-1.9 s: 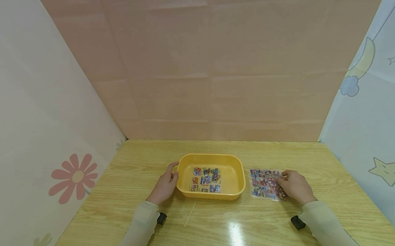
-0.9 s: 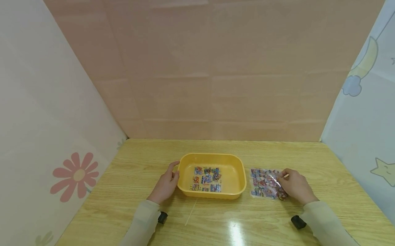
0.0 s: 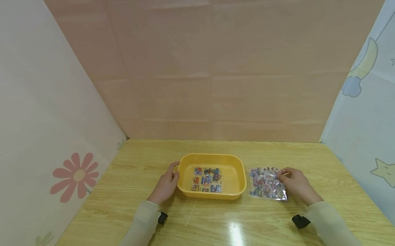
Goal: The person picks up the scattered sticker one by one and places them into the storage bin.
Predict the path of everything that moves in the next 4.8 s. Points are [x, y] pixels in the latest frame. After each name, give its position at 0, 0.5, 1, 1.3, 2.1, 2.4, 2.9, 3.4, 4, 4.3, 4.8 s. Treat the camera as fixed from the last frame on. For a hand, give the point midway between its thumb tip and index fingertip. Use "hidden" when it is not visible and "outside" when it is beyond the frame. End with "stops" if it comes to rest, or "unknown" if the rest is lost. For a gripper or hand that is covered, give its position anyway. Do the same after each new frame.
clear sheet of small cartoon stickers: [267, 183] [268, 182] [268, 180] [268, 178] [270, 173] [270, 172] [265, 171] [261, 171] [255, 170] [251, 170] [244, 168]
right hand: [284, 178] [284, 177] [285, 175] [286, 172] [287, 167] [284, 167] [280, 164] [276, 164] [270, 162] [267, 162] [261, 160]

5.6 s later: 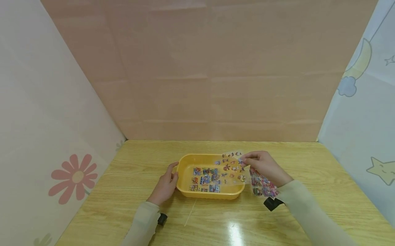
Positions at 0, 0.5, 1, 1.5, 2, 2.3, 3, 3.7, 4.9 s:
clear sheet of small cartoon stickers: [232, 169] [225, 172] [220, 174] [217, 175] [216, 176] [215, 177] [204, 180] stops
right hand: [247, 160] [239, 163] [233, 165] [231, 165] [231, 167] [231, 169] [233, 169] [241, 164] [269, 170]

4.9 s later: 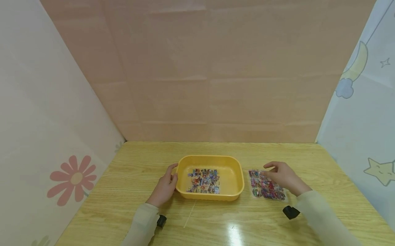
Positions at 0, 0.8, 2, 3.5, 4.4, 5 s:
right hand: [268, 171] [278, 178] [276, 182] [283, 181] [283, 178] [283, 177]

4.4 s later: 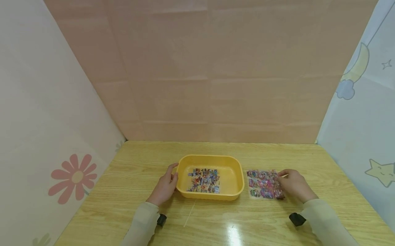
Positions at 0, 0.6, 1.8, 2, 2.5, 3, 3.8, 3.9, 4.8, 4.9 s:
clear sheet of pink cartoon stickers: [264, 184] [264, 184] [264, 183] [264, 183] [265, 182] [265, 180] [265, 177] [265, 176] [265, 172] [264, 172]
right hand: [284, 179] [284, 177] [283, 176] [283, 175] [283, 174] [283, 173] [284, 171] stops

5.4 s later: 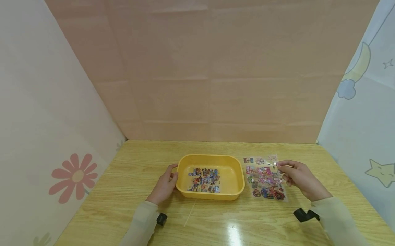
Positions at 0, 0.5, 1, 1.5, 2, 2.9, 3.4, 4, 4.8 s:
clear sheet of pink cartoon stickers: [262, 172] [257, 171] [252, 171] [248, 172] [240, 172] [224, 173] [219, 176] [214, 178] [206, 180]
right hand: [282, 167] [277, 165] [272, 165] [267, 166] [258, 167] [241, 168] [234, 169] [230, 170] [231, 171]

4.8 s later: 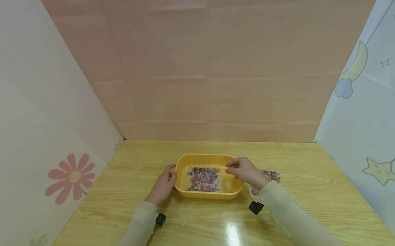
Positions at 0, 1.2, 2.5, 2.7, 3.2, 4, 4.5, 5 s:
right hand: [229, 170] [252, 169] [276, 179] [277, 179] [274, 182] stops

